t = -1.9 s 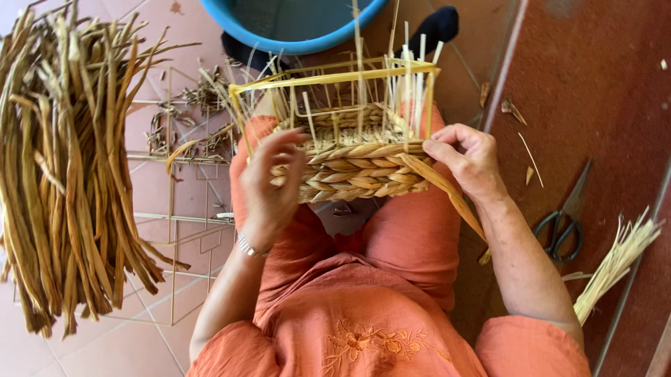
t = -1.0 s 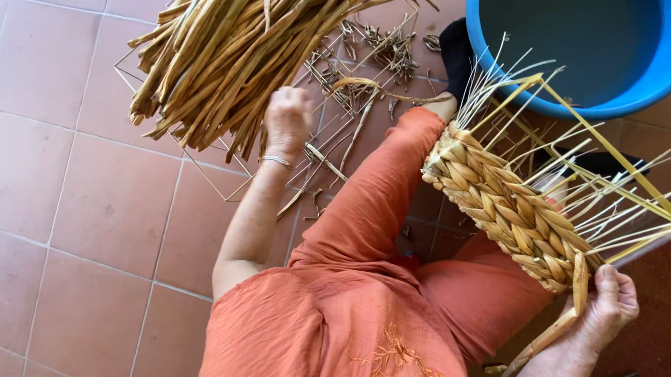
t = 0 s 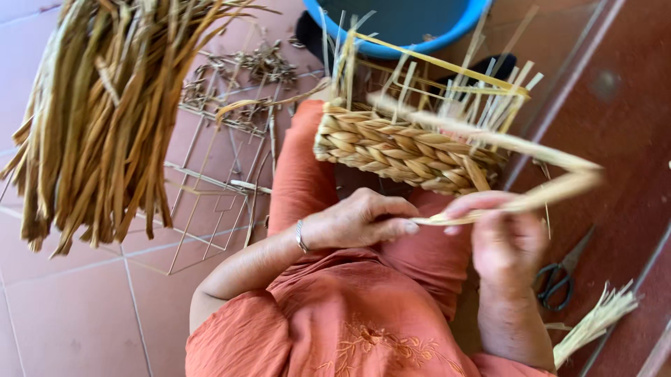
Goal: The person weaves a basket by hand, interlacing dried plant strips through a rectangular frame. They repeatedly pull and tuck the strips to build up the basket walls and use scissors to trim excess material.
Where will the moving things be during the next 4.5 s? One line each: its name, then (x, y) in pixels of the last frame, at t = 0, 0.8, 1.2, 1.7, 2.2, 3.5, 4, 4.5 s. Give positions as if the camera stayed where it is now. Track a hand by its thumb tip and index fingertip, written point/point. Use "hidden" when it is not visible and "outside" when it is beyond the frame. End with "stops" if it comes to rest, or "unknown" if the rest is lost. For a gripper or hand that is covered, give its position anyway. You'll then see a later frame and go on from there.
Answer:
rectangular woven basket with yellow frame: (417, 124) (417, 124) (417, 124) (417, 124) (418, 128) (410, 132) (409, 134) (397, 137)
long bent dried plant strip: (582, 176) (554, 241) (551, 284) (558, 292) (577, 225) (564, 220) (576, 218) (574, 195)
left hand: (407, 228)/(415, 215) (455, 224)/(460, 214) (477, 240)/(489, 216) (478, 231)/(492, 213) (462, 162)/(476, 152) (467, 169)/(493, 166) (479, 167)/(490, 143) (474, 168)/(472, 167)
right hand: (498, 212)/(483, 194) (571, 255)/(566, 260) (489, 243)/(486, 240) (488, 234)/(493, 227) (509, 168)/(524, 174) (504, 220)/(512, 207) (500, 164)/(510, 153) (503, 145)/(490, 130)

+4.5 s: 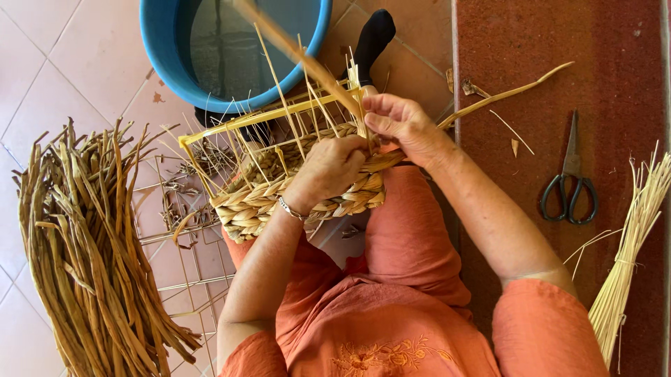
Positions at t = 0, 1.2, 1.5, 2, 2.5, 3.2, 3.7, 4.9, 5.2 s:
rectangular woven basket with yellow frame: (288, 168) (284, 169) (291, 169) (286, 170) (314, 154) (337, 148) (346, 149) (328, 148) (328, 148)
long bent dried plant strip: (470, 109) (460, 114) (487, 124) (473, 167) (396, 176) (378, 181) (388, 183) (358, 173) (365, 162)
left hand: (362, 149)/(365, 148) (374, 148)/(358, 157) (376, 143)/(361, 161) (367, 155)/(357, 167) (249, 158)/(254, 176) (238, 198)/(247, 199) (262, 196)/(270, 196) (286, 209)/(284, 185) (303, 207)/(289, 200)
right hand: (372, 114)/(362, 106) (418, 193)/(409, 176) (421, 124)/(421, 124) (412, 146)/(402, 163) (429, 107)/(434, 105) (472, 81)/(472, 67) (451, 106)/(469, 85) (308, 184)/(308, 179) (309, 190)/(314, 185)

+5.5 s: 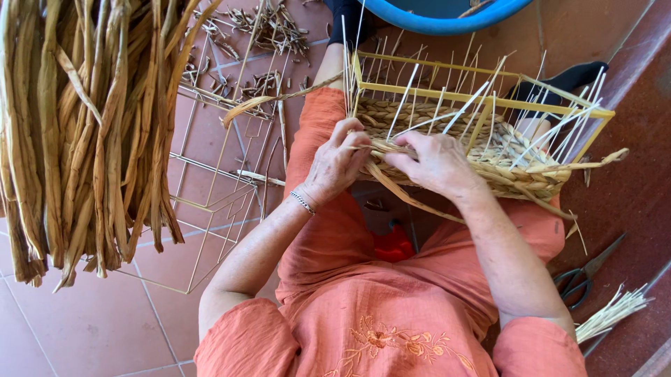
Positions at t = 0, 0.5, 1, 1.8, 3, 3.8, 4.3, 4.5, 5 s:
long bent dried plant strip: (488, 176) (487, 193) (494, 203) (506, 210) hidden hidden hidden hidden hidden
left hand: (366, 150)/(367, 141) (374, 135)/(372, 125) (378, 145)/(388, 134) (384, 157)/(388, 149) (394, 175)/(403, 160) (390, 167)/(414, 145) (395, 167)/(398, 162) (407, 148)/(403, 140) (397, 150)/(408, 140)
right hand: (389, 158)/(397, 143) (386, 155)/(401, 152) (407, 176)/(416, 169) (409, 160)/(428, 153) (424, 163)/(426, 159) (441, 154)/(445, 149) (415, 160)/(434, 161) (441, 177)/(456, 181) (532, 195)/(554, 190)

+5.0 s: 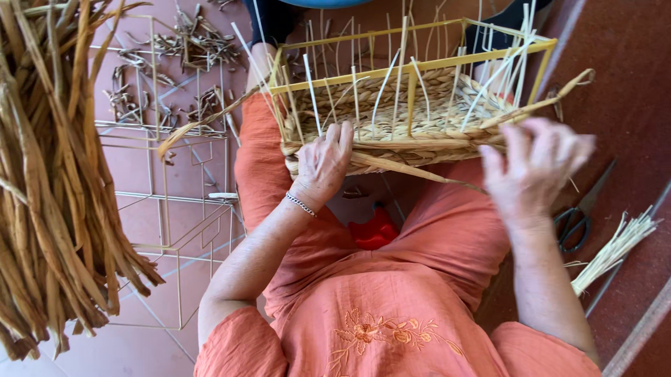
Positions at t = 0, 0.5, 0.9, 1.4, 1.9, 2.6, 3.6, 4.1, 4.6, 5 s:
rectangular woven basket with yellow frame: (404, 105) (399, 104) (399, 102) (416, 104) (416, 109) (420, 103) (411, 107) (414, 102) (410, 102) (407, 105)
left hand: (341, 140)/(347, 128) (340, 153)/(354, 131) (337, 158)/(352, 130) (360, 176)/(362, 138) (372, 160)/(371, 140) (368, 141)/(360, 136) (386, 157)/(376, 146) (364, 165)/(374, 156) (374, 137)/(362, 95) (374, 145)/(387, 125)
right hand: (484, 149)/(503, 139) (396, 154)/(404, 152) (380, 164)/(384, 158) (384, 170)/(382, 158) (389, 153)/(390, 153) (384, 154)/(405, 155) (422, 143)/(432, 145) (387, 137)/(414, 133) (398, 172)/(417, 158) (400, 157)/(400, 142)

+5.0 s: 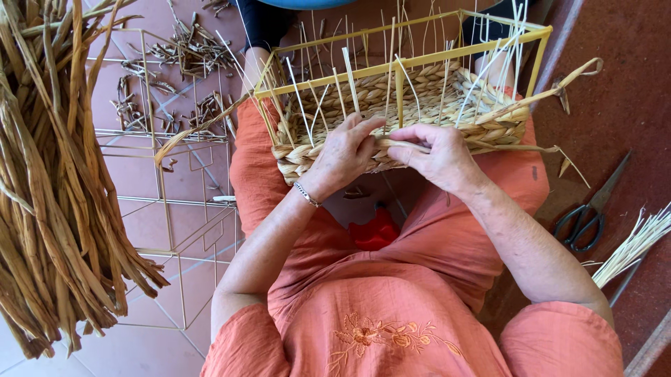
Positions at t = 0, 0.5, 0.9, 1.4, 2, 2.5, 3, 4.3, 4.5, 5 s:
rectangular woven basket with yellow frame: (398, 99) (402, 104) (398, 105) (404, 102) (401, 97) (381, 109) (382, 106) (387, 117) (387, 117) (414, 114)
left hand: (368, 141)/(380, 120) (409, 166)/(393, 144) (389, 149)/(393, 120) (395, 157)/(405, 129) (378, 124)/(373, 118) (246, 170)/(238, 162) (107, 234)/(101, 233) (393, 182)/(393, 179) (394, 185)/(396, 177) (382, 147)/(380, 139)
right hand: (393, 152)/(393, 137) (407, 145)/(414, 153) (402, 140)/(403, 144) (405, 139)/(406, 142) (403, 134)/(417, 140) (451, 141)/(462, 137) (446, 133)/(450, 130) (510, 177)/(521, 176) (403, 191)/(407, 174) (417, 131)/(432, 134)

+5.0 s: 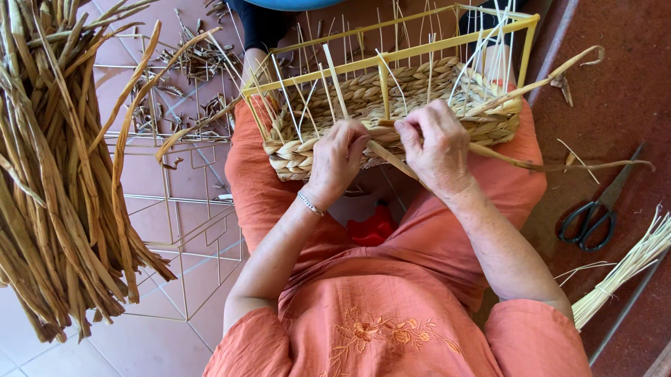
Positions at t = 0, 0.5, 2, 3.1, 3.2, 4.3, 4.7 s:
rectangular woven basket with yellow frame: (390, 103) (390, 102) (381, 106) stops
long tapered dried plant strip: (503, 158) (506, 139) (512, 149) (525, 151) (524, 153) (482, 144) (494, 113)
left hand: (364, 138)/(361, 129) (365, 143)/(363, 137) (374, 124)/(381, 126) (380, 128)/(367, 117) (382, 124)/(372, 119) (401, 141)/(389, 133) (388, 139)/(389, 130)
right hand: (396, 121)/(411, 123) (370, 135)/(391, 134) (374, 97)/(378, 79) (512, 124)/(483, 130) (464, 150)/(465, 140) (428, 124)/(441, 126) (411, 132)/(435, 120)

